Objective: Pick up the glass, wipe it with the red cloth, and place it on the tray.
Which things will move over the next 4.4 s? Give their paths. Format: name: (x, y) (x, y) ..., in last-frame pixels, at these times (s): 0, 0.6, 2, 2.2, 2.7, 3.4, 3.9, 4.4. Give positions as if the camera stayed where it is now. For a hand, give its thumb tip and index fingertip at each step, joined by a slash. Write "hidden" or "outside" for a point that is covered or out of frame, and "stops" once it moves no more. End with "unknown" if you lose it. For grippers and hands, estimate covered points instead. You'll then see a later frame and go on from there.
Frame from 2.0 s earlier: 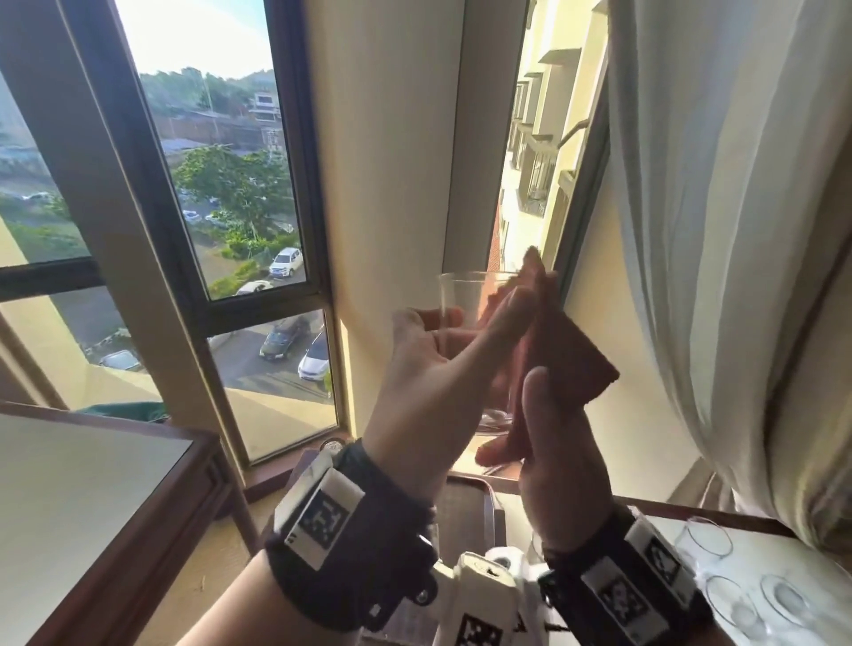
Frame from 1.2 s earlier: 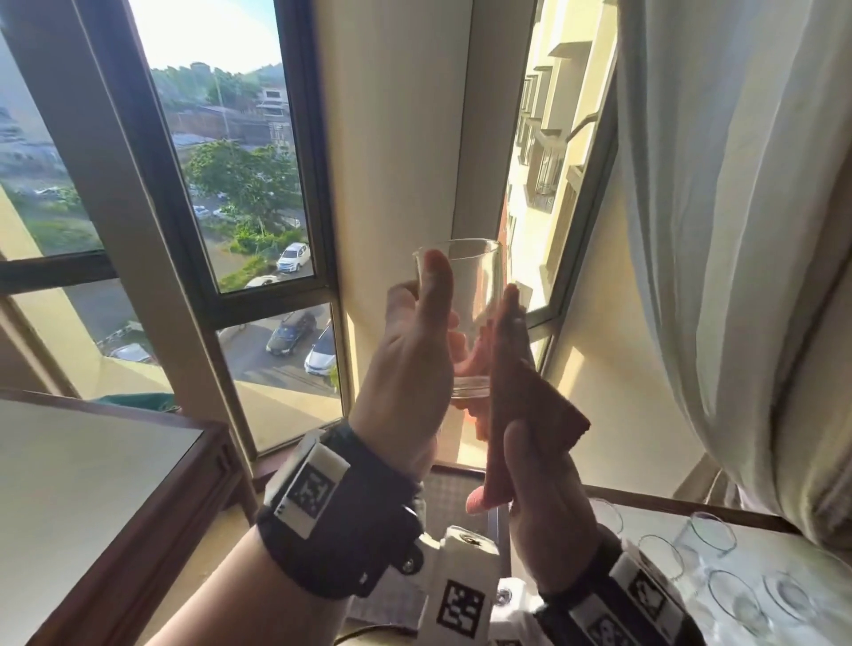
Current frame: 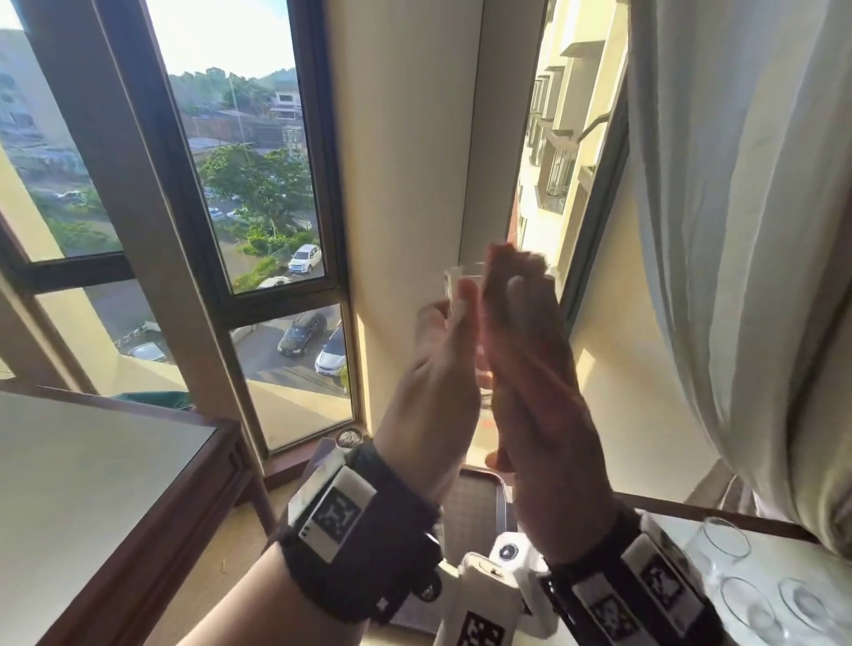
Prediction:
clear drinking glass: (482, 336) (468, 322) (453, 318) (488, 336) (484, 329) (480, 334) (499, 341) (494, 344)
red cloth: (523, 346) (526, 400) (521, 409) (561, 379) (548, 358) (531, 342) (565, 330) (565, 333)
left hand: (466, 283)/(497, 303) (495, 246)/(485, 298) (449, 235)/(515, 295) (546, 291)/(486, 318) (452, 271)/(486, 287) (447, 266)/(494, 290) (505, 288)/(524, 317) (488, 281)/(502, 307)
right hand: (499, 362)/(502, 280) (499, 412)/(482, 342) (510, 482)/(460, 447) (532, 405)/(500, 376) (512, 372)/(480, 390) (495, 358)/(484, 288) (501, 351)/(503, 292) (538, 343)/(495, 330)

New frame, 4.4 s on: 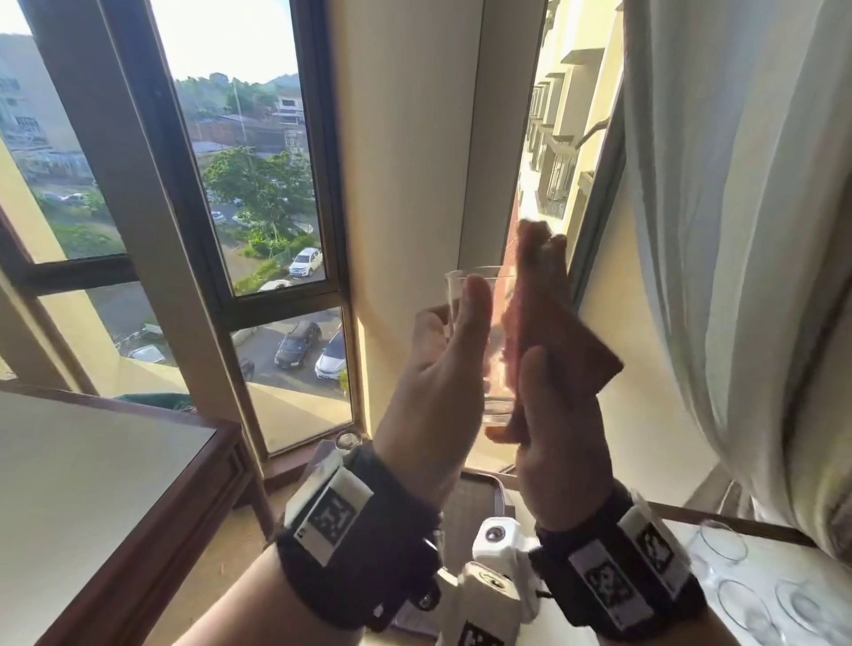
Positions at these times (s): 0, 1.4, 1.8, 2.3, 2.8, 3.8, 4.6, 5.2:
clear drinking glass: (490, 345) (492, 352) (464, 329) (453, 329) (474, 332) (462, 328) (489, 369) (503, 359)
red cloth: (558, 333) hidden (519, 412) (512, 429) (535, 421) (507, 436) (547, 326) (551, 324)
left hand: (484, 283)/(499, 309) (467, 304)/(486, 313) (429, 278)/(460, 292) (480, 255)/(465, 306) (441, 280)/(477, 295) (517, 281)/(481, 279) (504, 407)/(455, 317) (501, 395)/(455, 315)

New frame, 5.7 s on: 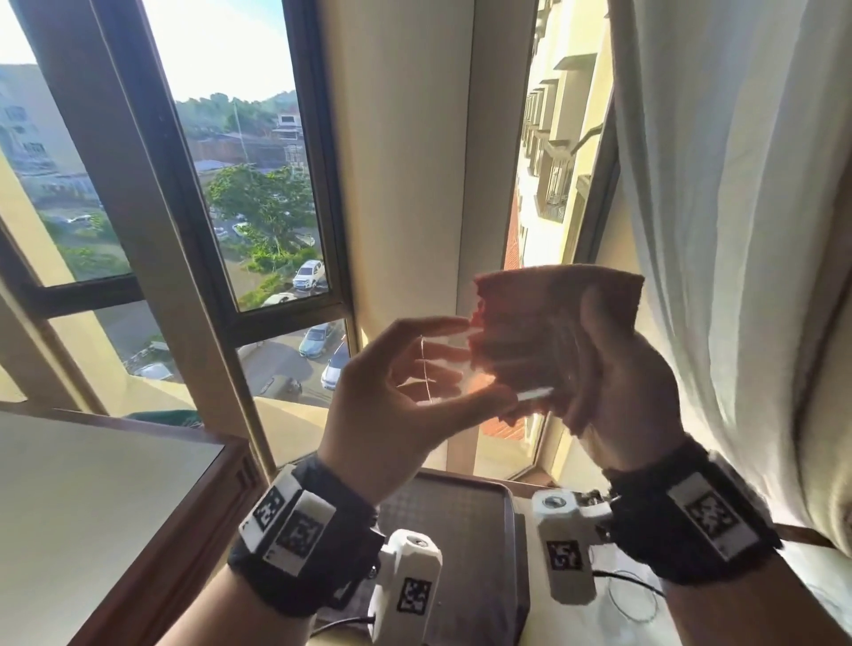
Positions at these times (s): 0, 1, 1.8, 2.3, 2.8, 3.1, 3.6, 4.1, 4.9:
clear drinking glass: (501, 365) (504, 372) (512, 333) (494, 332) (492, 336) (488, 339) (508, 357) (506, 368) (496, 367)
red cloth: (549, 326) (560, 342) (516, 337) (496, 338) (491, 337) (492, 351) (518, 369) (504, 370) (506, 385)
left hand: (499, 401)/(456, 325) (537, 388)/(505, 371) (519, 354)/(529, 372) (517, 336)/(504, 344) (504, 350)/(501, 346) (512, 356)/(506, 341) (517, 330)/(511, 355) (508, 362)/(501, 358) (491, 358)/(499, 350)
right hand: (588, 294)/(522, 306) (548, 346)/(513, 329) (468, 414)/(470, 414) (476, 410)/(474, 430) (463, 425)/(458, 398) (526, 351)/(470, 341) (477, 436)/(494, 463) (465, 463)/(467, 456) (540, 370)/(476, 367)

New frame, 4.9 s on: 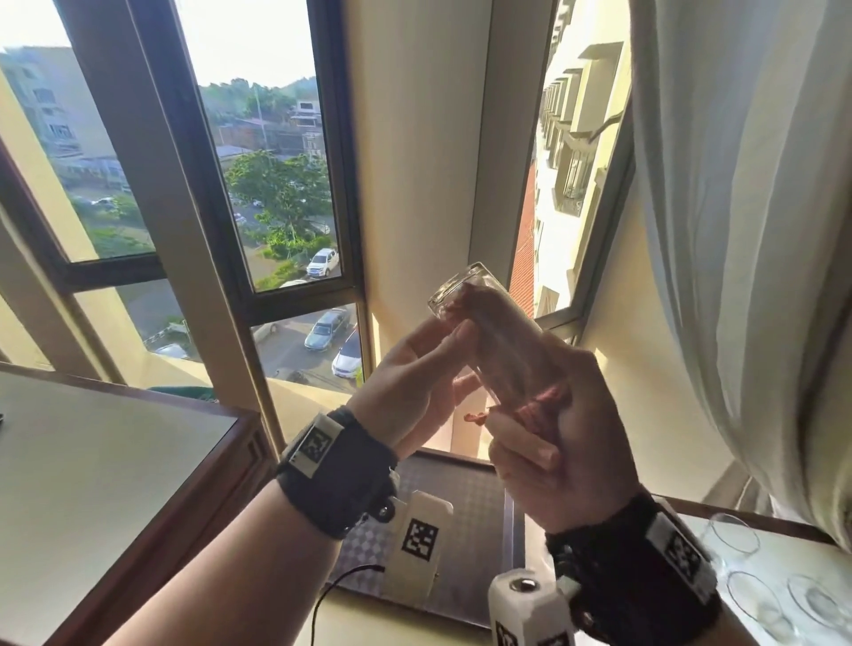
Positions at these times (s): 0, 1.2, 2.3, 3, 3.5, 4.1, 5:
clear drinking glass: (495, 336) (498, 345) (526, 352) (482, 356) (410, 350) (346, 415) (353, 464)
red cloth: (505, 353) (500, 354) (539, 367) (484, 364) (413, 356) (461, 447) (446, 562)
left hand: (490, 324)/(500, 322) (499, 333)/(495, 348) (527, 314)/(523, 361) (486, 354)/(484, 360) (416, 347)/(418, 358) (365, 418)/(345, 400) (363, 476)/(341, 454)
right hand: (537, 339)/(477, 337) (453, 432)/(452, 367) (513, 427)/(512, 409) (452, 435)/(448, 409) (368, 415)/(371, 374) (433, 472)/(427, 442) (447, 579)/(425, 547)

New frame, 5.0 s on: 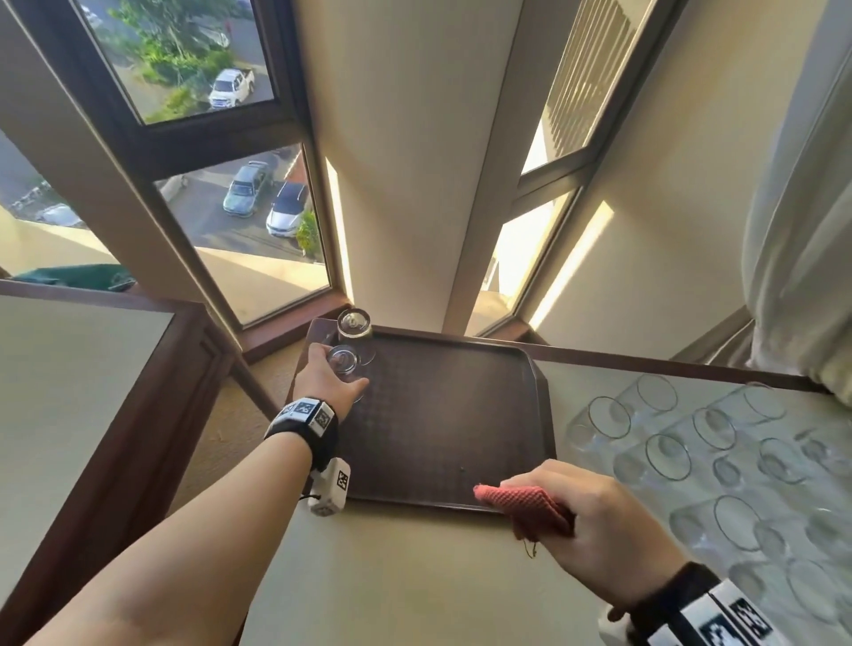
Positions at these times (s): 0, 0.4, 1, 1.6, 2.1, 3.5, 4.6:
clear drinking glass: (598, 425) (598, 425) (598, 425) (631, 402) outside outside outside
red cloth: (527, 507) (561, 503) (773, 514) (829, 505) outside hidden hidden
left hand: (366, 381)/(333, 357) (374, 378)/(330, 351) (623, 451)/(592, 374) (661, 402)/(585, 361) outside unknown
right hand: (528, 524)/(499, 493) (558, 516)/(537, 476) (735, 516)/(759, 512) (811, 495)/(843, 508) outside unknown

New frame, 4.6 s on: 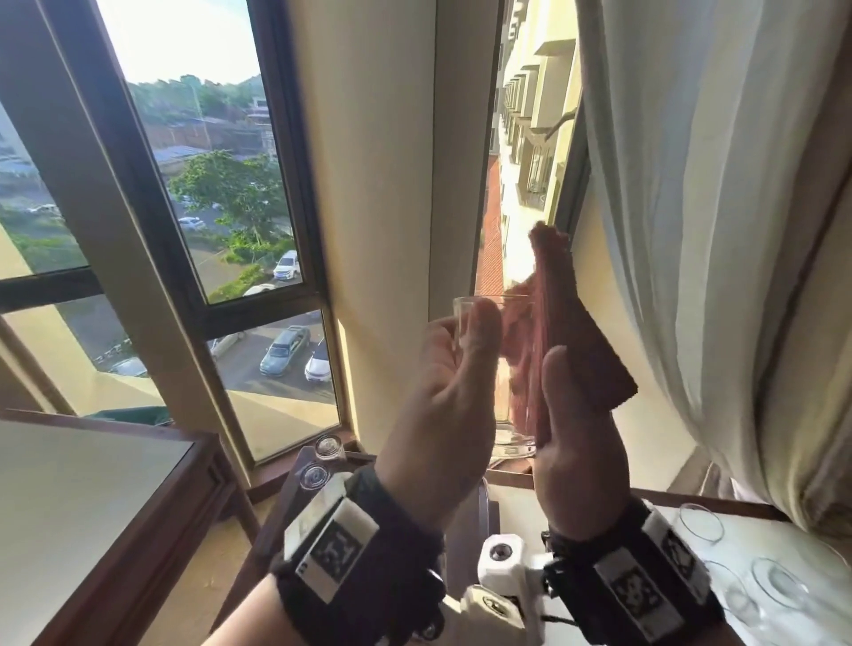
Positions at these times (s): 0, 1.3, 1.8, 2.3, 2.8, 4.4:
clear drinking glass: (502, 377) (521, 443) (529, 480) (461, 467) (412, 420) (379, 380)
red cloth: (570, 344) (584, 399) (603, 443) (524, 421) (477, 439) (447, 439)
left hand: (486, 309)/(513, 331) (499, 360)/(540, 383) (510, 397)/(537, 419) (505, 417)/(445, 407) (362, 342)/(415, 363) (343, 300)/(399, 322)
right hand: (548, 365)/(519, 315) (579, 420)/(526, 355) (609, 469)/(536, 412) (534, 444)/(495, 395) (457, 495)/(406, 480) (408, 469)/(384, 421)

